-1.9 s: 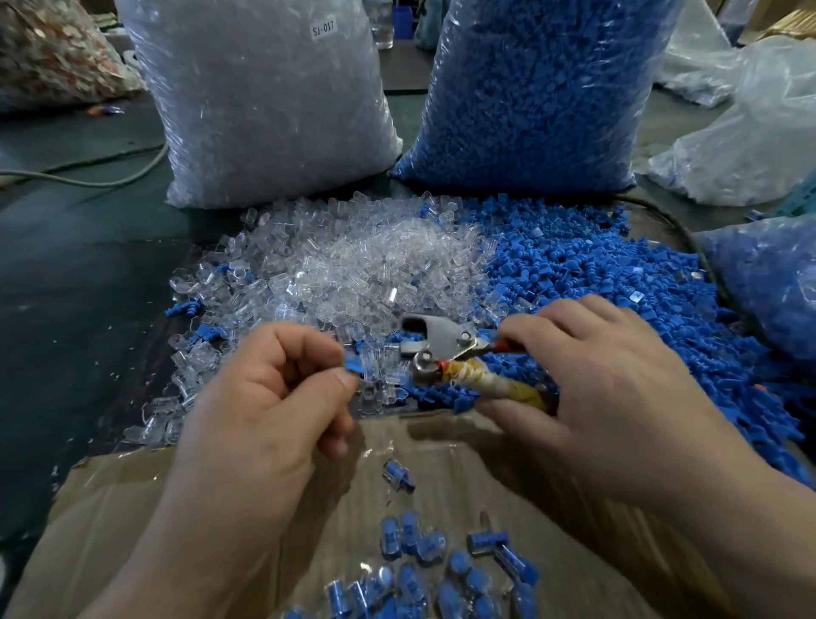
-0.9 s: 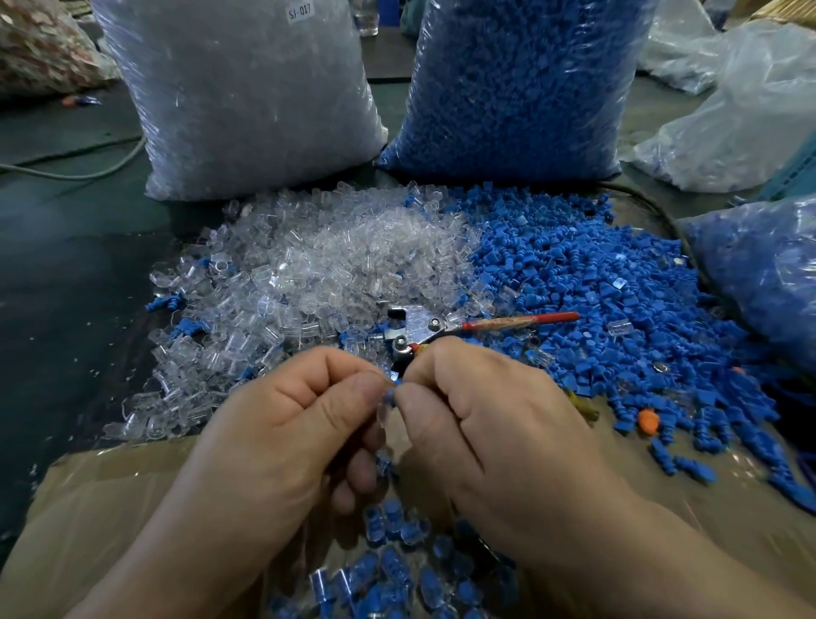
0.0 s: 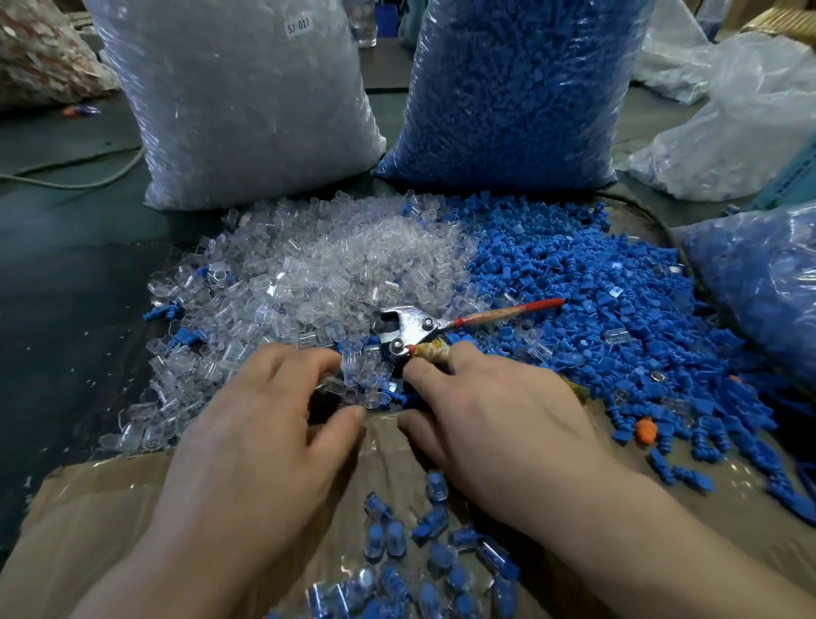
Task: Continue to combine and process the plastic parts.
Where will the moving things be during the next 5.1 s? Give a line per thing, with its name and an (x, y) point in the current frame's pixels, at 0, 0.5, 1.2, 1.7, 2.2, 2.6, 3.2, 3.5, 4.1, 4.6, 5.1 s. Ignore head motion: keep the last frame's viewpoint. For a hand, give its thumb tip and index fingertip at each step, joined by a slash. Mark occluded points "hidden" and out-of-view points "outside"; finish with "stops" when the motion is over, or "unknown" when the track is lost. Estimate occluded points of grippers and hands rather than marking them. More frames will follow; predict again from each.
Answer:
metal pliers with red and yellow handles: (459, 336) (459, 336) (459, 336) (459, 336) (459, 336) (459, 336) (453, 329) (443, 371) (452, 377) (461, 377) (458, 359)
blue plug with clear cap: hidden (365, 398) (346, 392) (362, 380) (391, 402) (378, 395) (357, 381) (351, 375) (350, 365) (350, 375) (385, 406)
left hand: (377, 410)/(362, 355) (369, 411)/(370, 396) (363, 398)/(353, 371) (367, 414)/(361, 373) (396, 414)/(396, 393) (398, 437)/(378, 394) (357, 397)/(360, 380) (338, 396)/(349, 364) (339, 401)/(349, 358) (342, 385)/(341, 370) (380, 410)/(387, 390)
right hand: (392, 403)/(404, 370) (410, 386)/(408, 378) (451, 345)/(435, 346) (466, 355)/(435, 334) (395, 399)/(388, 390) (420, 394)/(401, 313) (451, 353)/(459, 303) (452, 401)/(442, 338) (447, 420)/(437, 346) (439, 414)/(447, 354) (411, 400)/(428, 369)

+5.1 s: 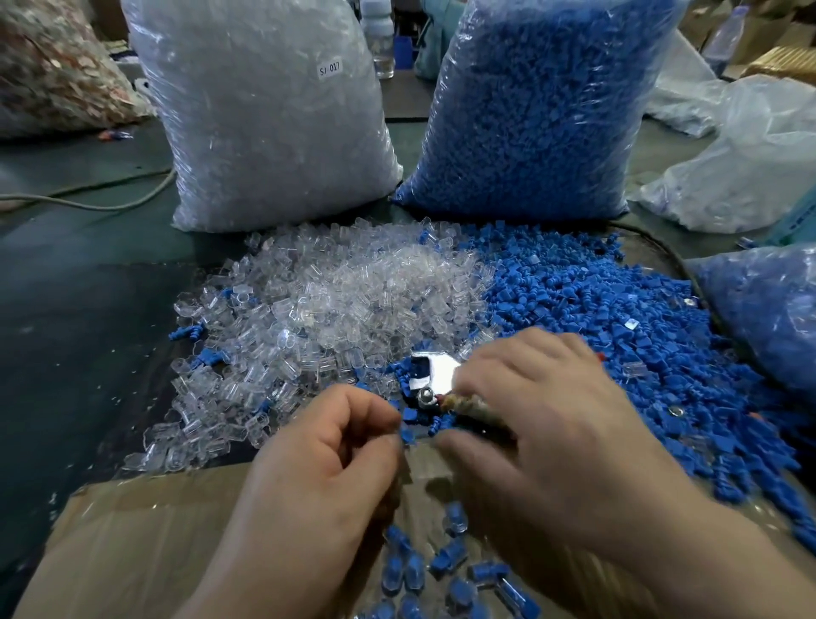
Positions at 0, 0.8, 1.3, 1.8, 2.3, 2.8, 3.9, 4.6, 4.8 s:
blue plug with clear cap: (404, 435) (421, 439) (430, 536) (420, 518) stops
blue plug with clear cap: hidden hidden hidden hidden (397, 445) (344, 415) (371, 422) (418, 435) (413, 430)
left hand: (400, 441)/(409, 422) (413, 469)/(420, 431) (433, 542)/(437, 519) (394, 456)/(379, 409) (403, 461)/(403, 444) (354, 427)/(351, 388) (371, 423)/(386, 401) (430, 459)/(409, 441) (443, 468)/(419, 436)
right hand: (434, 433)/(448, 401) (452, 426)/(484, 466) (422, 527)/(442, 526) (409, 446)/(402, 413) (415, 452)/(413, 442) (430, 440)/(390, 391) (449, 443)/(436, 443) (430, 426)/(420, 414) (428, 421)/(416, 412)

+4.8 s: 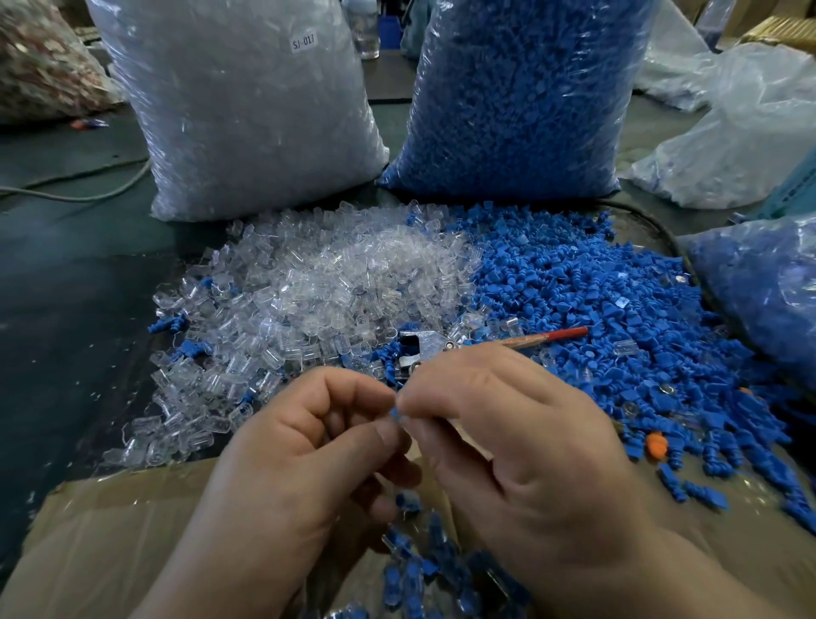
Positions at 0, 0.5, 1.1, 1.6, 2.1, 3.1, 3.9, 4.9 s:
metal pliers with red and yellow handles: (476, 357) (476, 357) (477, 364) (488, 308) (467, 388) (463, 378) (472, 356) (472, 356)
blue plug with clear cap: (395, 415) (382, 408) (369, 402) (366, 392) (361, 384) (386, 417) (426, 440) (373, 489)
left hand: (426, 452)/(402, 421) (433, 458)/(398, 426) (363, 419)/(367, 411) (351, 411)/(349, 389) (352, 414)/(353, 390) (379, 422)/(385, 415) (423, 471)/(417, 437) (376, 432)/(362, 390)
right hand: (410, 405)/(398, 397) (405, 434)/(378, 414) (470, 399)/(468, 338) (484, 347)/(483, 306) (455, 432)/(450, 361) (437, 428)/(444, 355) (423, 416)/(458, 452) (404, 422)/(404, 413)

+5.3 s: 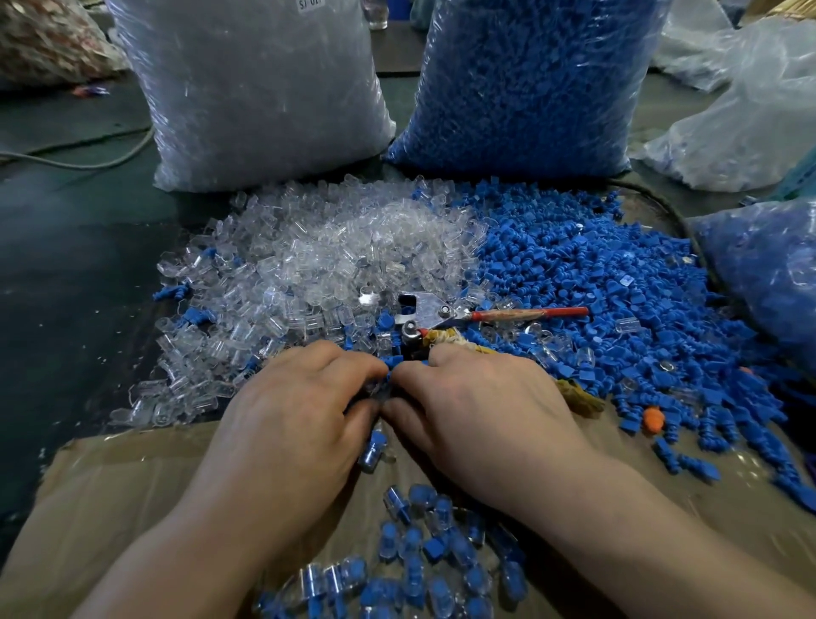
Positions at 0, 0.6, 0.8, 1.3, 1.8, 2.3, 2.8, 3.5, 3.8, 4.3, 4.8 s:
clear plastic cap: hidden hidden (349, 352) (374, 371) (376, 373) (402, 377) (387, 371) (391, 360) (393, 358) (389, 370) (384, 381)
blue plastic plug: hidden hidden hidden hidden hidden (399, 344) (424, 375) (396, 357) (399, 366) hidden hidden
left hand: (374, 407)/(385, 372) (402, 387)/(391, 337) (355, 357)/(352, 333) (374, 382)/(383, 359) (376, 372)/(385, 349) (393, 398)/(387, 349) (386, 366)/(389, 346) (406, 388)/(395, 352) (420, 406)/(404, 361) (400, 390)/(405, 347) (393, 416)/(396, 357)
right hand: (376, 387)/(399, 390) (390, 365)/(409, 386) (391, 369)/(390, 363) (385, 394)/(393, 387) (390, 401)/(390, 401) (408, 346)/(391, 317) (425, 347)/(412, 332) (399, 368)/(395, 360) (401, 376)/(396, 367) (402, 365)/(375, 336) (394, 394)/(383, 373)

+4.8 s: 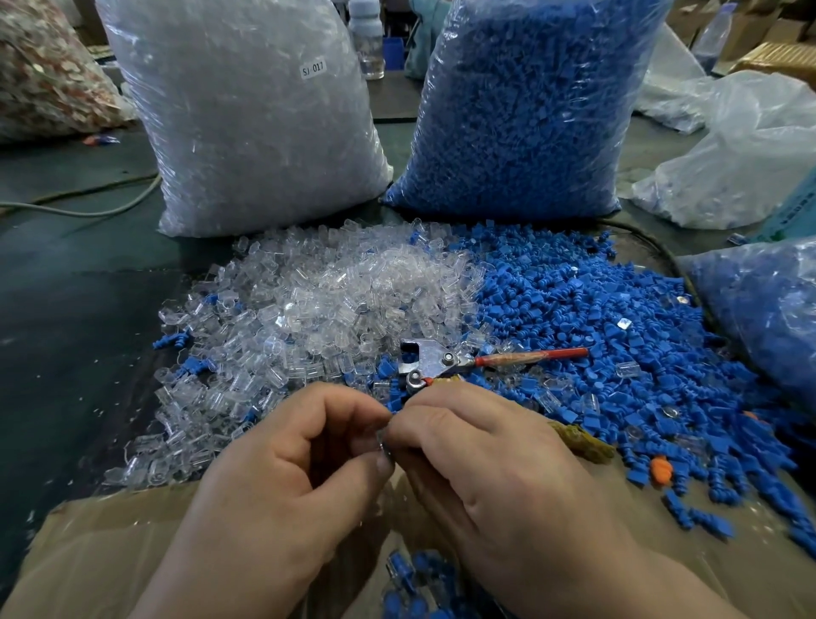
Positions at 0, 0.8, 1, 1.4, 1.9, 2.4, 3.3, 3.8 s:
metal pliers with red and yellow handles: (477, 375) (476, 363) (464, 367) (460, 414) (457, 424) (466, 420) (487, 357) (479, 370)
clear plastic cap: (384, 442) (360, 420) (344, 411) (351, 416) (358, 429) (363, 439) hidden hidden
blue plastic plug: hidden (360, 409) (343, 398) (351, 403) (353, 400) (366, 422) hidden hidden
left hand: (393, 482)/(396, 415) (381, 447)/(355, 405) (345, 433)/(339, 390) (353, 437)/(356, 406) (360, 447)/(357, 406) (357, 427)/(362, 401) (409, 444)/(402, 384) (397, 447)/(402, 444)
right hand: (393, 455)/(382, 431) (485, 400)/(485, 355) (462, 415)/(465, 365) (467, 462)/(457, 378) (460, 468)/(453, 413) (473, 468)/(461, 398) (476, 386)/(501, 334) (398, 438)/(394, 429)

